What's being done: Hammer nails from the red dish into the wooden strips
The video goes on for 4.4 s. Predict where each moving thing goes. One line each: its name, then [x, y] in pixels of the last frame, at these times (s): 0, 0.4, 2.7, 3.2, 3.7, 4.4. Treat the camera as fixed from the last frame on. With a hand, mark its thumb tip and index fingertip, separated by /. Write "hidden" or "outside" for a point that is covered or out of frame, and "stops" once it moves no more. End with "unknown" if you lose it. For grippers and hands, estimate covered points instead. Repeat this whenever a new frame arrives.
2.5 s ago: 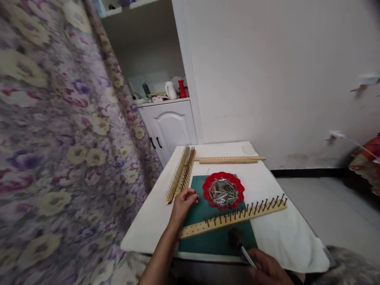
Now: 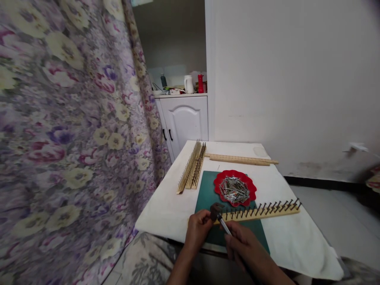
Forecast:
claw hammer: [223, 222] [241, 235] hidden [248, 240] stops
metal nail: hidden hidden hidden [213, 185] [209, 208] [212, 215]
left hand: [211, 219]/[214, 222] [212, 220]/[215, 220] [236, 185]/[238, 188] [215, 186]/[214, 186] [210, 210]/[210, 211] [211, 213]/[212, 214]
right hand: [224, 234]/[219, 230] [245, 250]/[240, 253] unknown

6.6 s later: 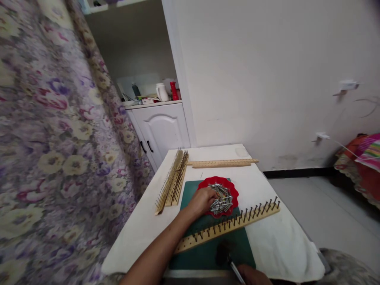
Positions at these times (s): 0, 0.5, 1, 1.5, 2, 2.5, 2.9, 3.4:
claw hammer: hidden hidden [232, 263] [232, 267] [231, 267] [221, 270] [193, 250] [191, 253]
metal nail: hidden hidden [206, 187] [184, 241] [189, 243] [189, 245] stops
left hand: [213, 201]/[217, 203] [220, 195]/[220, 199] [203, 193]/[206, 195] [184, 242]/[185, 244] [188, 244]/[190, 248] stops

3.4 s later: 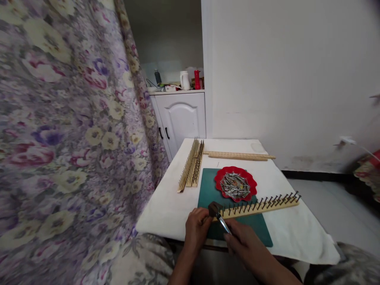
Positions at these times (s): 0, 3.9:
claw hammer: [220, 219] [271, 237]
left hand: [211, 217]/[214, 221] [236, 177]/[234, 172]
right hand: [225, 235]/[221, 236] [281, 253]/[273, 255]

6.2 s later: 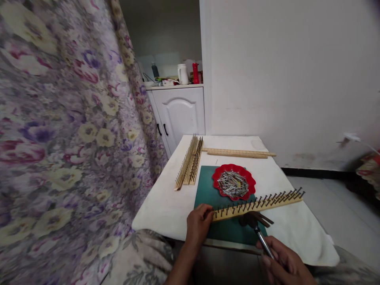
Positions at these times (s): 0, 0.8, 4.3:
claw hammer: [258, 232] [223, 214] [256, 240]
left hand: [211, 212]/[214, 213] [211, 212]/[214, 215] [202, 219]/[206, 222]
right hand: [258, 248]/[256, 249] [224, 224]/[221, 225] [260, 254]/[259, 266]

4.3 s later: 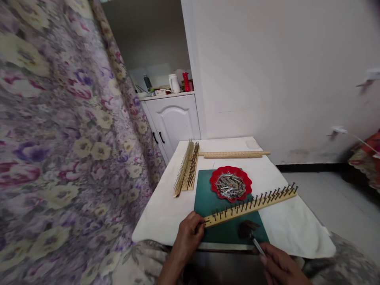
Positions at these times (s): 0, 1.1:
claw hammer: [254, 239] [239, 229]
right hand: [257, 252]/[259, 265] [240, 243]/[237, 250]

